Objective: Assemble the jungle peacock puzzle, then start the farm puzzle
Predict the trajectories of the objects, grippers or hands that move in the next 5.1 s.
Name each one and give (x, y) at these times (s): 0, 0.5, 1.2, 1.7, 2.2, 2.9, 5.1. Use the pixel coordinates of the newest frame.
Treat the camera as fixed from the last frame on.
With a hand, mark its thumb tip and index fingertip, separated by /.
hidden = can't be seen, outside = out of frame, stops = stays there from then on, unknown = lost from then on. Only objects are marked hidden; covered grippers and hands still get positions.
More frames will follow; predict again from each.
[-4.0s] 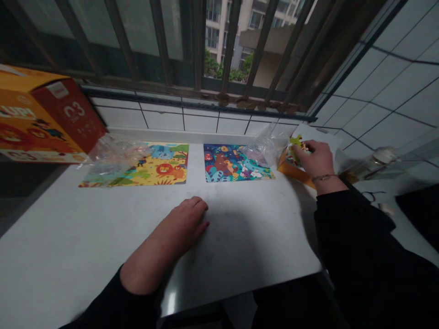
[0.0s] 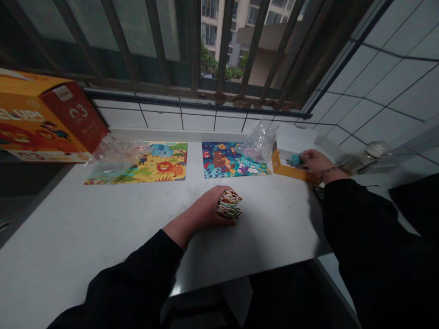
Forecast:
bunch of colorful puzzle pieces: (229, 205) (228, 201) (228, 203) (228, 201) (228, 202) (227, 202) (208, 208)
small orange box with white lid: (296, 160) (296, 160) (300, 158) (317, 157) (321, 159) (297, 161) (297, 161)
left hand: (232, 224)/(235, 196) (234, 222)/(228, 185) (233, 222)/(232, 190) (233, 221)/(232, 189) (234, 222)/(233, 191) (230, 222)/(232, 192) (193, 187)/(204, 187)
right hand: (301, 152)/(303, 154) (234, 189)/(234, 187) (300, 176)/(298, 175) (327, 197)/(317, 193) (323, 186)/(318, 187) (266, 174)/(265, 171) (200, 223)/(202, 204)

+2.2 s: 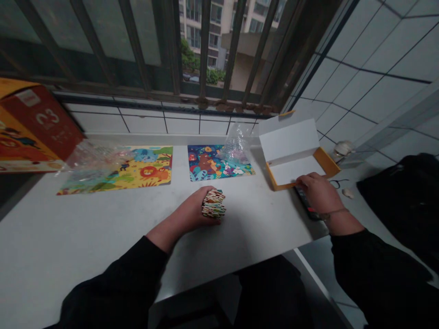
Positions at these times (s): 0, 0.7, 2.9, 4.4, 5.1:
bunch of colorful puzzle pieces: (213, 204) (212, 204) (192, 211) (200, 207) (189, 212)
small orange box with white lid: (296, 159) (277, 161) stops
left hand: (219, 223)/(217, 192) (215, 223)/(216, 194) (176, 192)/(189, 191) (201, 223)/(199, 196) (176, 209)/(177, 203)
right hand: (300, 183)/(296, 184) (249, 175)/(248, 172) (184, 227)/(187, 208) (197, 202)/(206, 199) (235, 192)/(242, 191)

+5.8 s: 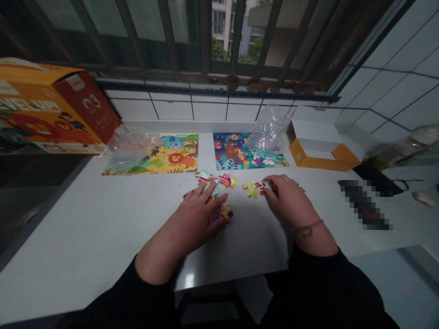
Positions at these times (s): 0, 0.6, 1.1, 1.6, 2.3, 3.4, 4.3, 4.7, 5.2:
bunch of colorful puzzle pieces: (218, 201) (218, 209) (218, 212) (223, 217) (220, 203) (218, 204) (215, 213) (215, 209) (223, 200)
left hand: (224, 218)/(225, 195) (194, 199)/(185, 198) (201, 201)/(196, 186) (209, 203)/(210, 189) (197, 204)/(190, 200) (184, 205)/(198, 191) (208, 215)/(209, 217) (201, 215)/(205, 208) (201, 229)/(202, 217)
right hand: (265, 188)/(263, 184) (266, 190)/(264, 187) (246, 201)/(242, 188) (223, 232)/(217, 199) (259, 191)/(265, 187) (221, 212)/(223, 196) (220, 223)/(224, 219) (214, 231)/(207, 224) (228, 211)/(229, 211)

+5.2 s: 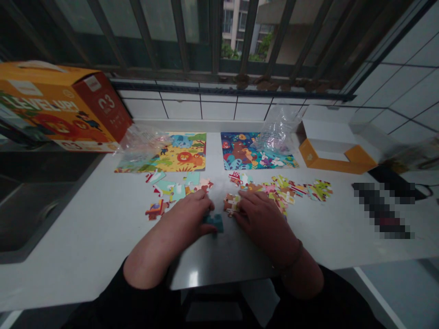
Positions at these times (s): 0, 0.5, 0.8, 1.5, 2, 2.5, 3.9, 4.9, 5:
left hand: (209, 228)/(210, 216) (209, 234)/(212, 221) (207, 212)/(213, 217) (176, 205)/(185, 191) (174, 209)/(181, 207) (156, 196)/(154, 196) (232, 218)/(232, 220) (241, 218)/(243, 214) (237, 212)/(235, 213)
right hand: (236, 211)/(237, 211) (239, 205)/(239, 201) (233, 195)/(235, 199) (189, 249)/(185, 222) (179, 251)/(180, 213) (184, 233)/(188, 207) (252, 196)/(253, 190) (262, 200)/(264, 208) (261, 207)/(258, 213)

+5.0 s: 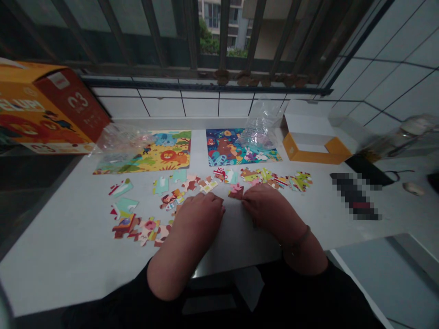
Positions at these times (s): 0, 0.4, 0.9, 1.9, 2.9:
left hand: (220, 208)/(219, 209) (239, 221)/(251, 211) (236, 225)/(238, 226) (243, 224)/(243, 219) (230, 214)/(237, 194)
right hand: (244, 201)/(242, 207) (264, 217)/(263, 205) (266, 211)/(259, 209) (261, 200)/(262, 199) (251, 195)/(254, 187)

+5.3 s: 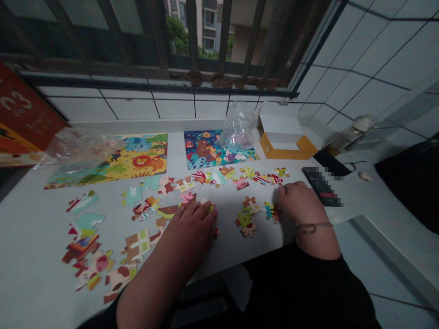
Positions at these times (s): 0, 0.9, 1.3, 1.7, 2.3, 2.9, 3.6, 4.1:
bunch of colorful puzzle pieces: (187, 197) (171, 201) (166, 204) (162, 210) (170, 208) (158, 204) stops
yellow-green puzzle piece: (281, 172) (246, 186) (227, 194) (210, 213) (208, 214) (209, 215) (213, 216) (214, 216)
left hand: (210, 231)/(216, 217) (177, 228)/(194, 223) (185, 230)/(195, 225) (168, 271)/(175, 239) (129, 244)/(117, 219) (189, 212)/(198, 208) (199, 225)/(208, 224) (201, 222)/(212, 217)

